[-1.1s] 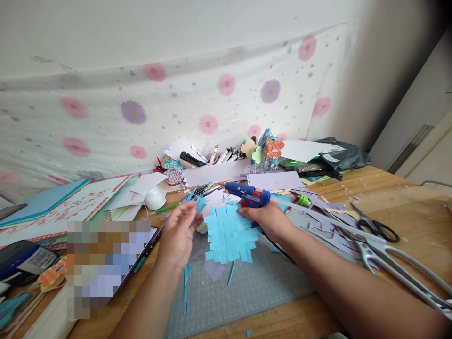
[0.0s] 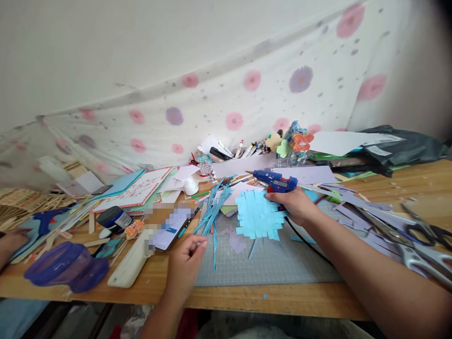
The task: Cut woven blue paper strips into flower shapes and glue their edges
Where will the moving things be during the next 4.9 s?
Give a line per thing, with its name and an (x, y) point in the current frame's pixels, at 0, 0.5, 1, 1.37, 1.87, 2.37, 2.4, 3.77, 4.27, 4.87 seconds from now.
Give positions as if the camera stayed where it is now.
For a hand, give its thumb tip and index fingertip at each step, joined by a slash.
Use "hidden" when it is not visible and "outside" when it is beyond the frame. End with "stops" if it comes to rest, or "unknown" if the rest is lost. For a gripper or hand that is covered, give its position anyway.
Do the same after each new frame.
left hand: (206, 241)/(206, 243) (174, 239)/(170, 229) (152, 231)/(151, 234) (154, 224)/(153, 227) unknown

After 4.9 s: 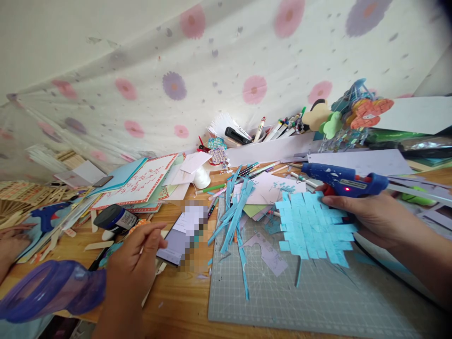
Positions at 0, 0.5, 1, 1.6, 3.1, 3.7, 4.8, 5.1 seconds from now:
left hand: (157, 230)/(162, 228) (176, 220)/(183, 216) (183, 216)/(190, 212) (172, 219)/(181, 215) (170, 225)/(181, 217) stops

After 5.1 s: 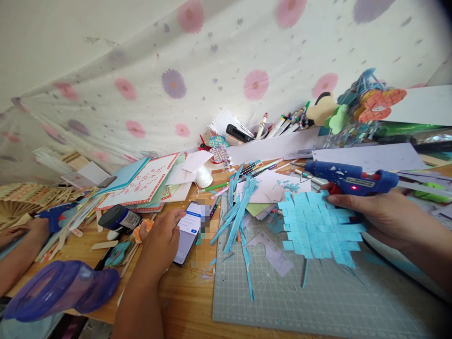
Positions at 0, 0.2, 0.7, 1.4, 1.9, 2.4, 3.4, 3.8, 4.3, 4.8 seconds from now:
blue hot glue gun: (352, 178) (352, 178) (352, 178) (353, 178) (354, 178) (350, 181) (341, 183) (349, 182) (344, 193) (342, 198)
woven blue paper piece: (319, 227) (319, 227) (320, 227) (320, 227) (321, 228) (318, 231) (316, 238) (305, 229) (273, 207) (274, 209)
left hand: (172, 227)/(183, 213) (174, 226)/(185, 213) (186, 219)/(192, 210) (162, 232)/(172, 221) (179, 247)/(192, 233) (212, 246)/(217, 234) (291, 217)/(288, 218) (285, 215)/(283, 217) (260, 204)/(258, 214) (260, 207)/(260, 216)
right hand: (326, 198)/(331, 189) (327, 198)/(332, 190) (326, 198)/(330, 190) (326, 197)/(332, 189) (327, 197)/(333, 189) (325, 199)/(328, 192) (326, 206)/(323, 197) (327, 201)/(326, 193) (323, 213)/(316, 207) (322, 217)/(317, 213)

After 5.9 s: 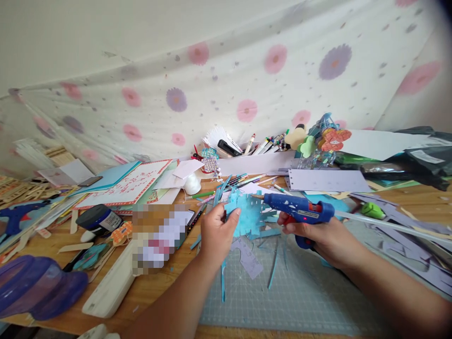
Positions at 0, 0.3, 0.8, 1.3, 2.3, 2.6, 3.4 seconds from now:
blue hot glue gun: (299, 208) (296, 208) (295, 210) (290, 216) (290, 220) (290, 221) (311, 197)
woven blue paper piece: (246, 215) (243, 206) (245, 211) (245, 210) (246, 211) (246, 210) (266, 228)
left hand: (238, 211)/(237, 212) (234, 209)/(232, 209) (238, 212)/(238, 211) (235, 211)/(234, 209) (236, 213)/(233, 210) (237, 213)/(233, 210) (252, 217)/(250, 211)
right hand: (284, 225)/(282, 221) (284, 227)/(282, 224) (284, 229)/(282, 225) (286, 235)/(281, 229) (287, 235)/(296, 234) (287, 235)/(296, 235) (288, 208)/(292, 202)

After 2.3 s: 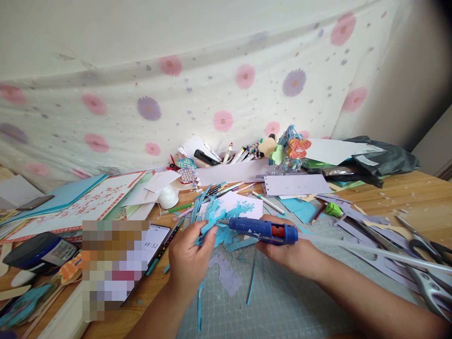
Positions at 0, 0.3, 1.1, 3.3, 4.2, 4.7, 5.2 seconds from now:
blue hot glue gun: (263, 230) (263, 230) (281, 205) (265, 210) (265, 210) (262, 214) (262, 214)
woven blue paper piece: (223, 224) (223, 223) (242, 240) (242, 249) (242, 250) stops
left hand: (213, 227)/(209, 224) (213, 227)/(210, 225) (228, 230)/(228, 223) unknown
right hand: (261, 246)/(270, 243) (261, 246)/(269, 245) (261, 218)/(266, 211) (258, 224)/(259, 218) (258, 225)/(258, 219) (256, 229)/(257, 223) (256, 229)/(256, 223)

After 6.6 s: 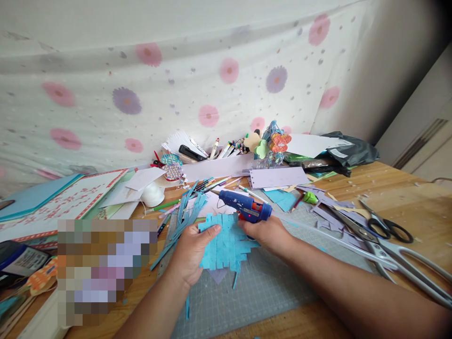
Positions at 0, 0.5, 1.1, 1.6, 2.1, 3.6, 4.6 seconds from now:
blue hot glue gun: (246, 205) (258, 202) (246, 219) (245, 219) (245, 221) (242, 221) (256, 213)
woven blue paper piece: (225, 242) (214, 227) (202, 218) (201, 217) (200, 218) (200, 214) (212, 224)
left hand: (225, 225)/(225, 221) (207, 218)/(204, 215) (192, 224)/(202, 214) (188, 226)/(201, 213) (193, 225)/(203, 216) (193, 215)/(191, 203) (203, 215)/(190, 199)
right hand: (241, 222)/(242, 215) (246, 221)/(246, 212) (248, 235)/(248, 230) (252, 237)/(253, 230) (251, 238)/(254, 232) (250, 236)/(246, 231) (243, 221)/(244, 216)

